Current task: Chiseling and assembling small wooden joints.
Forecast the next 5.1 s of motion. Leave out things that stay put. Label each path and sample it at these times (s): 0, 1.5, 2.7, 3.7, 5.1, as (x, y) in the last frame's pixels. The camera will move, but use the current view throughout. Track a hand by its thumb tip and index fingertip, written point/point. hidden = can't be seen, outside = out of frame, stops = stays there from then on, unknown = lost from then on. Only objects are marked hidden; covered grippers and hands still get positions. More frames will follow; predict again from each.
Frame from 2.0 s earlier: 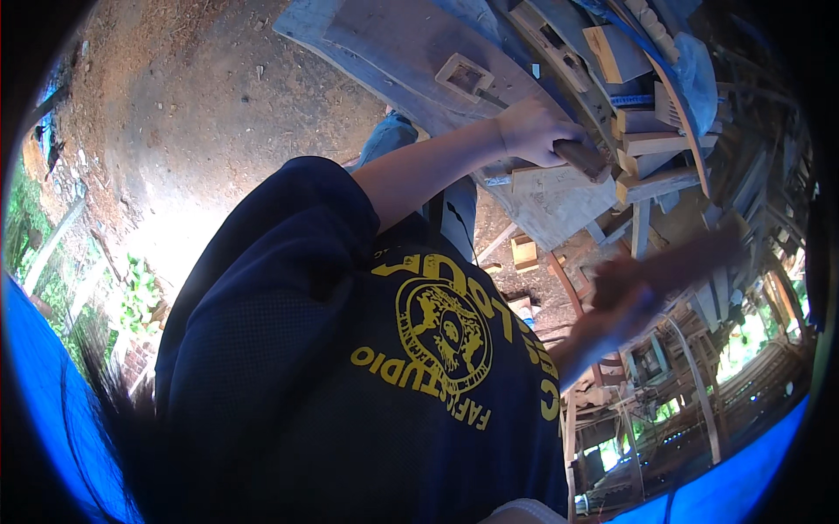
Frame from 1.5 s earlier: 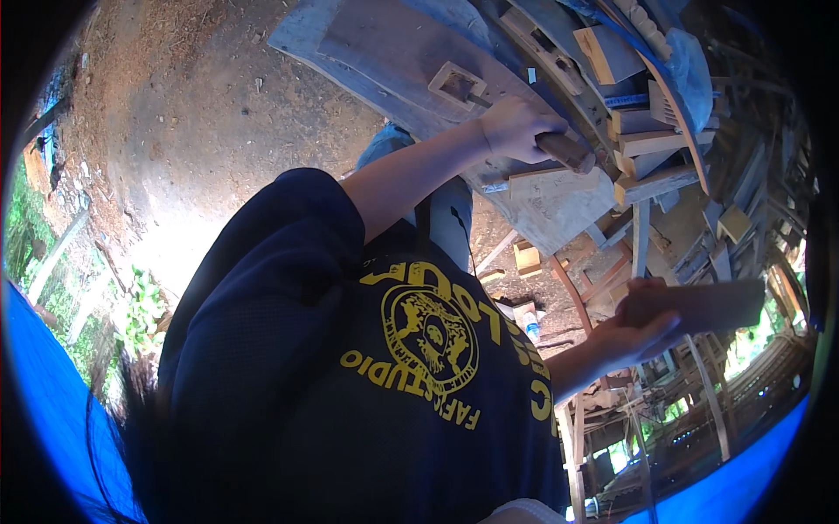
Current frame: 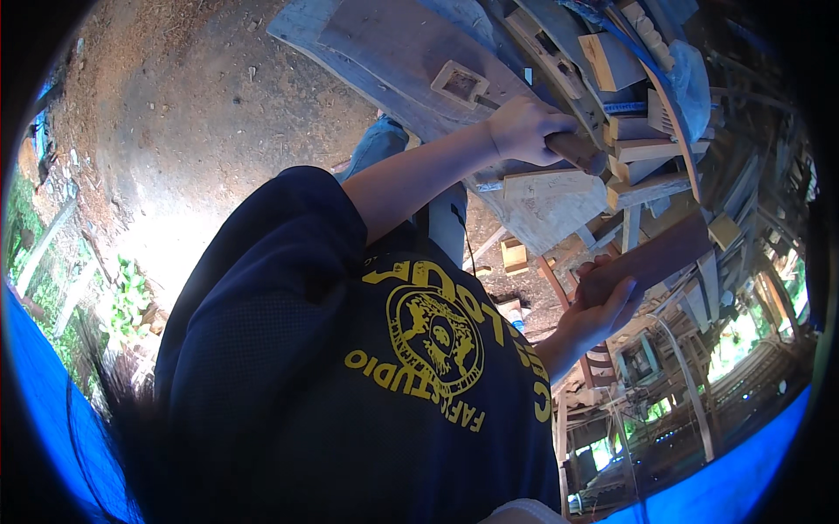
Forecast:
wooden-handled chisel: (566, 147) (570, 159) (564, 141) (562, 163) (545, 157)
flat reddish wooden mallet: (650, 261) (673, 358) (695, 360) (597, 199) (562, 212)
left hand: (563, 149)/(573, 134) (564, 159)/(580, 149) (559, 145)/(567, 130) (554, 166)/(560, 154) (543, 160)/(547, 145)
right hand: (632, 277)/(635, 259) (650, 300)/(660, 301) (684, 353)/(678, 317) (551, 215)/(573, 217) (519, 250)/(551, 235)

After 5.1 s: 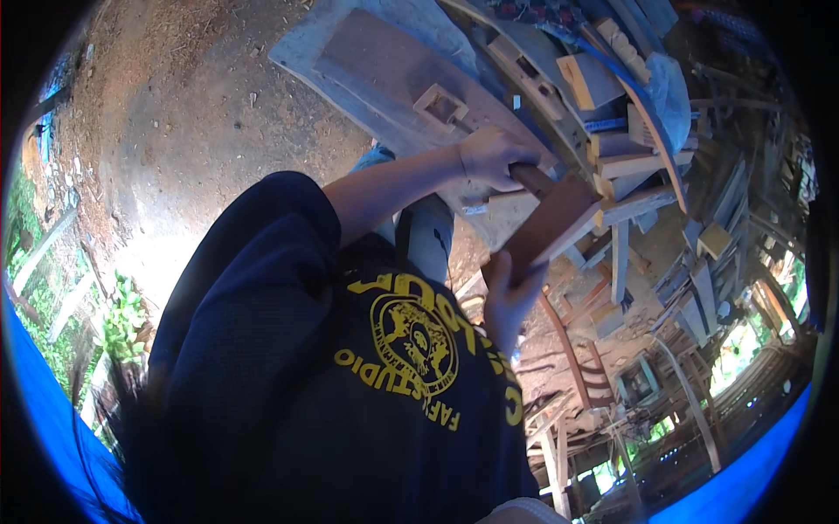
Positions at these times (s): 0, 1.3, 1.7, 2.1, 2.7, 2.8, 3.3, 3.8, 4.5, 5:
wooden-handled chisel: (528, 177) (529, 177) (539, 201) (537, 194) (537, 197) (535, 195) (535, 193) (535, 192) (540, 180) (535, 186)
flat reddish wooden mallet: (545, 228) (566, 236) (638, 315) (606, 282) (593, 263) (591, 262) (589, 256) (587, 250) (650, 381) (662, 328)
left hand: (527, 180)/(530, 165) (526, 179)/(529, 168) (531, 196)/(539, 187) (528, 193)/(543, 183) (524, 194)/(536, 183) (526, 193)/(542, 183) (527, 191)/(541, 180) (526, 191)/(539, 179) (532, 185)/(542, 168) (528, 186)/(537, 172)
right hand: (503, 266)/(537, 252) (547, 265)/(556, 259) (622, 330)/(620, 310) (586, 295)/(591, 283) (571, 278)/(579, 268) (569, 277)/(577, 266) (565, 273)/(574, 262) (563, 266)/(574, 256) (597, 311)/(603, 285) (628, 325)/(645, 302)

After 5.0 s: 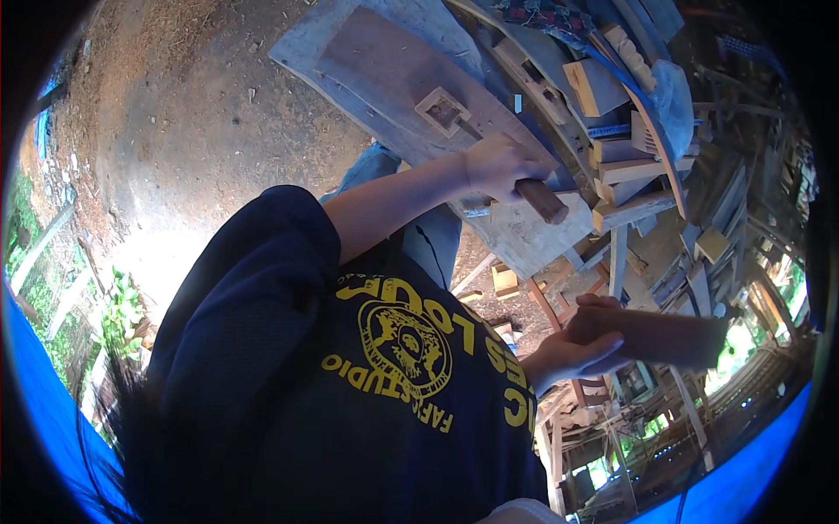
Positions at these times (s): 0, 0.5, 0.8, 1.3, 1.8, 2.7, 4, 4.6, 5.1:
wooden-handled chisel: (534, 193) (543, 185) (547, 177) (547, 185) (553, 181) (551, 173) (511, 212) (446, 164) (447, 154)
flat reddish wooden mallet: (653, 337) (631, 303) (656, 388) (673, 351) (658, 309) (681, 394) (614, 274) (514, 211) (513, 222)
left hand: (527, 192)/(536, 178) (534, 187)/(550, 175) (539, 182)/(551, 172) (541, 186)/(552, 174) (545, 186)/(553, 174) (539, 178)/(551, 164) (504, 213)/(518, 200) (431, 174)/(449, 118) (444, 161)/(441, 103)
right hand: (621, 334)/(637, 310) (603, 308)/(618, 292) (632, 372)/(638, 346) (655, 347)/(660, 325) (637, 317)/(644, 297) (650, 387)/(658, 353) (579, 291)/(593, 285) (507, 229)/(520, 224) (509, 234)/(526, 221)

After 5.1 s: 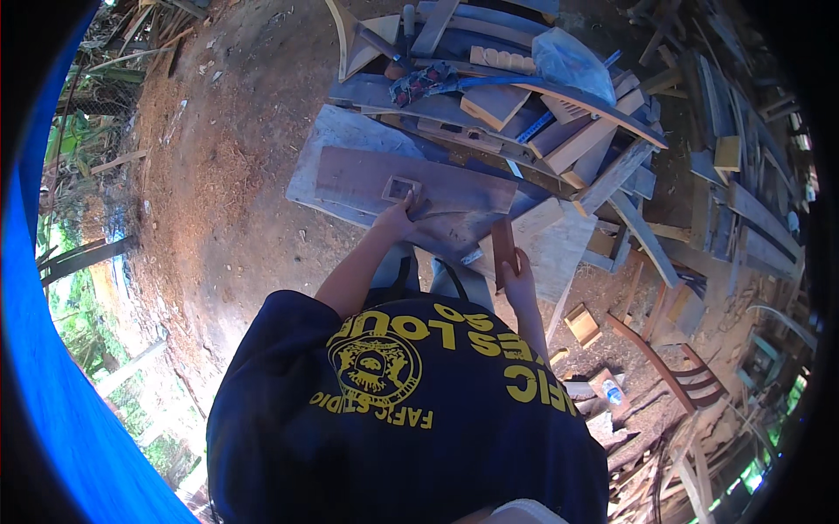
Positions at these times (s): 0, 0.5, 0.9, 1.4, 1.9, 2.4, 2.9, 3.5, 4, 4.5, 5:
wooden-handled chisel: (426, 223) (412, 220) (449, 220) (467, 243) (457, 245) (466, 243) (467, 247) (468, 249) (466, 233) (458, 216) (454, 208)
flat reddish wooden mallet: (503, 249) (491, 219) (495, 217) (493, 218) (490, 215) (487, 214) (487, 216) (494, 219) (492, 220) (500, 235) (501, 237)
left hand: (423, 228)/(405, 189) (415, 233)/(408, 208) (442, 229)/(441, 217) (466, 246)/(465, 235) (460, 252)/(457, 240) (467, 254)/(466, 240) (467, 254)/(467, 240) (471, 257)/(463, 243) (465, 237)/(461, 225) (464, 222)/(457, 208) (460, 217)/(453, 200)
right hand: (503, 261)/(516, 243) (494, 221)/(503, 213) (498, 215)/(506, 212) (490, 232)/(504, 216) (488, 229)/(502, 216) (484, 227)/(499, 214) (484, 229)/(499, 215) (494, 236)/(507, 223) stops

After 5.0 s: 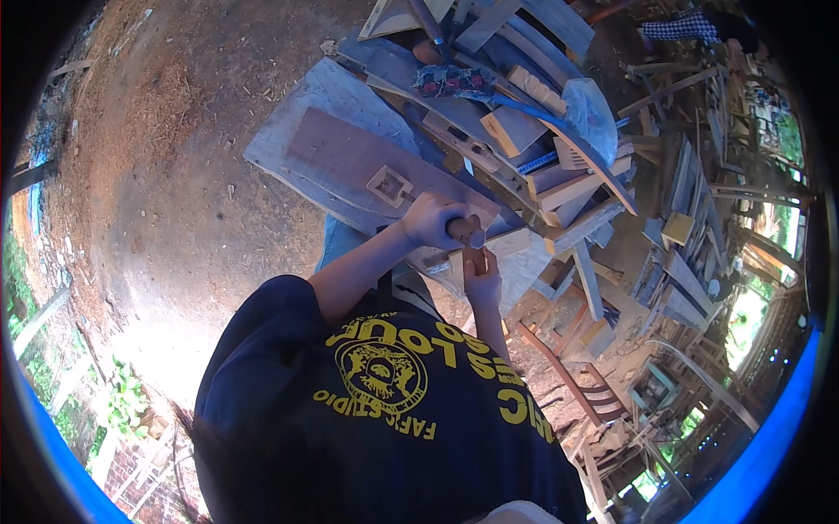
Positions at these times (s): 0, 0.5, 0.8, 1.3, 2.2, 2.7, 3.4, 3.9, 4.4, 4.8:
wooden-handled chisel: (460, 229) (455, 223) (462, 222) (464, 219) (469, 222) (470, 222) (471, 212) (464, 210) (472, 217) (475, 221)
flat reddish wooden mallet: (477, 258) (477, 256) (478, 256) (478, 256) (611, 253) (563, 240) (640, 358) (558, 259) (512, 235) (510, 234)
left hand: (463, 240)/(463, 221) (459, 236)/(458, 215) (467, 235)/(463, 215) (468, 231)/(467, 209) (471, 233)/(464, 214) (474, 234)/(473, 211) (476, 228)/(468, 208) (471, 223)/(465, 204) (475, 231)/(475, 210) (475, 230)/(471, 212)
right hand: (470, 262)/(485, 248) (471, 261)/(486, 247) (472, 261)/(486, 247) (472, 260)/(487, 246) (576, 272)/(602, 255) (541, 270)/(562, 252) (576, 308)/(576, 290) (507, 284)/(529, 263) (492, 295)/(516, 284) (487, 269)/(515, 265)

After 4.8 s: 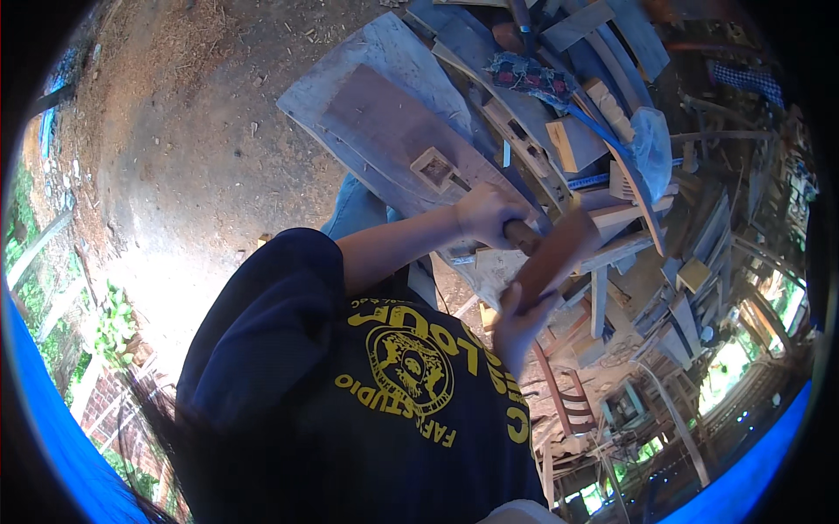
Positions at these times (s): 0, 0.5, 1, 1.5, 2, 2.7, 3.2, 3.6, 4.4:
flat reddish wooden mallet: (553, 259) (550, 258) (560, 271) (620, 323) (641, 394) (557, 290) (595, 333) (616, 353) (610, 319)
right hand: (523, 290)/(549, 290) (502, 292)/(537, 282) (532, 305)/(561, 299) (539, 304)/(563, 299) (545, 354)/(548, 331) (524, 315)/(549, 310) (563, 337)/(571, 319) (579, 346)/(581, 326) (582, 334)/(602, 317)

